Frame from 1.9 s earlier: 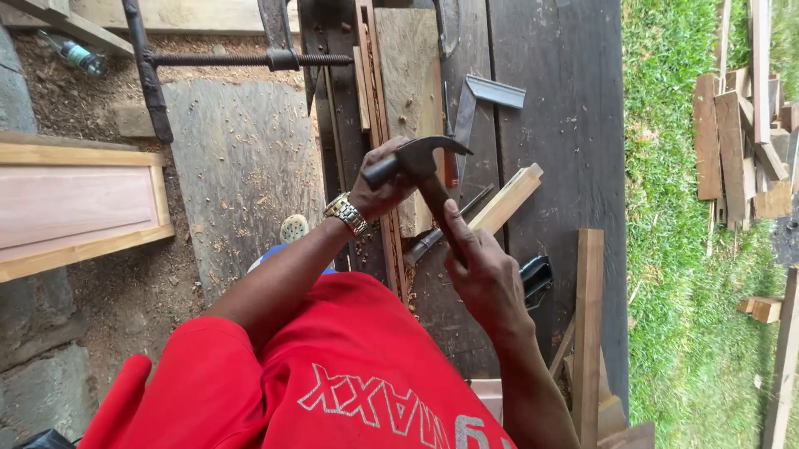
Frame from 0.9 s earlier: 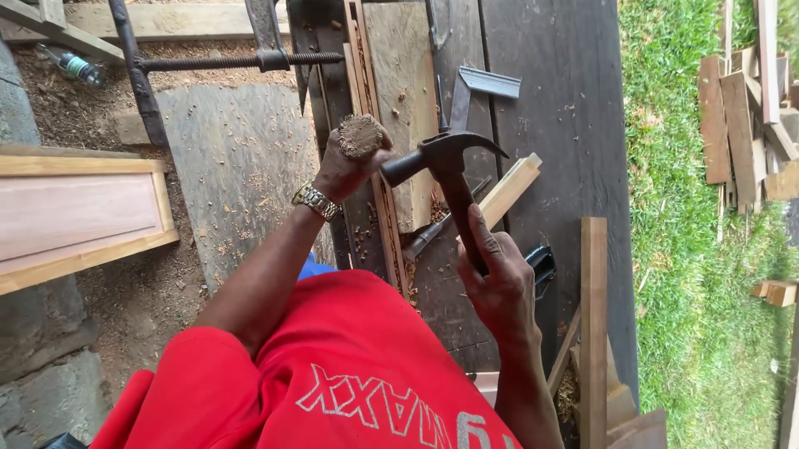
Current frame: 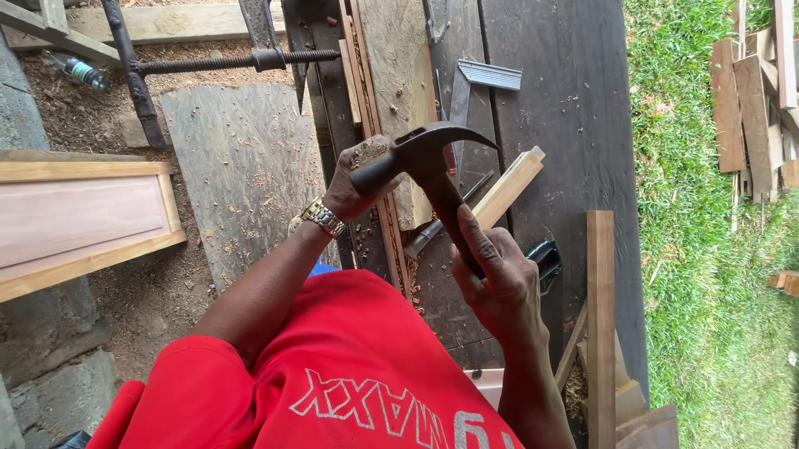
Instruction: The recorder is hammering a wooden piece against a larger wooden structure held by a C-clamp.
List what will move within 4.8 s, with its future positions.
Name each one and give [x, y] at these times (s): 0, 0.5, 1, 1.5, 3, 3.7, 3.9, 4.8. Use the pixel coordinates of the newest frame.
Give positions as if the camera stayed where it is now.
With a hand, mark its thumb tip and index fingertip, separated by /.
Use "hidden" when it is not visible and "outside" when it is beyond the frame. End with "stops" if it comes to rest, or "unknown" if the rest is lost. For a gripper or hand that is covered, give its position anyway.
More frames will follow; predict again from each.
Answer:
claw hammer: [436, 182] [415, 181] [411, 190] [415, 195] [515, 245] [500, 240] [497, 238] [487, 236]
chisel with worn wooden handle: [370, 152] hidden hidden hidden [367, 176] [370, 164] [366, 160] [363, 158]
left hand: [399, 183]/[385, 143] [409, 186]/[403, 144] [414, 186]/[413, 165] [418, 188]/[415, 166] [403, 177]/[394, 169] [405, 168]/[393, 164] [403, 165]/[390, 160] [400, 162]/[388, 159]
right hand: [456, 250]/[466, 209] [445, 252]/[446, 210] [445, 254]/[442, 209] [450, 255]/[446, 212] [467, 285]/[489, 277] [465, 278]/[485, 281] stops

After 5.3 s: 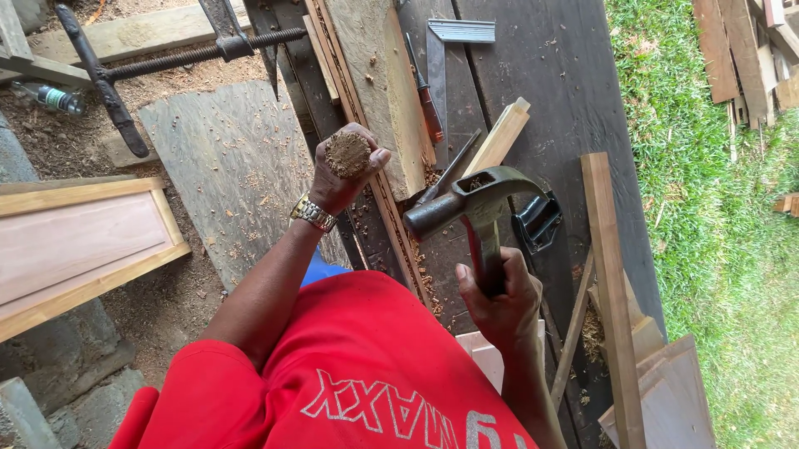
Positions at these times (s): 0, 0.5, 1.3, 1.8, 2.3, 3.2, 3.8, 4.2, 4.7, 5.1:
claw hammer: [482, 220] [478, 219] [467, 215] [461, 208] [401, 175] [395, 179] [399, 182] [418, 175] [414, 170] [448, 167]
chisel with worn wooden handle: [347, 155] [346, 155] [347, 160] [352, 165] [346, 157] hidden hidden hidden [363, 147] [321, 142]
left hand: [386, 154]/[375, 152] [385, 154]/[374, 152] [387, 159]/[374, 157] [392, 163]/[378, 158] [390, 177]/[380, 144] [405, 167]/[394, 149] [404, 160]/[390, 145] [400, 152]/[393, 149] [403, 166]/[397, 148] [362, 149]/[359, 147]
right hand: [462, 267]/[486, 265] [461, 266]/[484, 263] [457, 264]/[479, 257] [454, 259]/[476, 250] [437, 225]/[447, 206] [441, 222]/[450, 204] [437, 224]/[451, 206] [447, 221]/[460, 200] [443, 224]/[456, 208] [460, 221]/[471, 217]

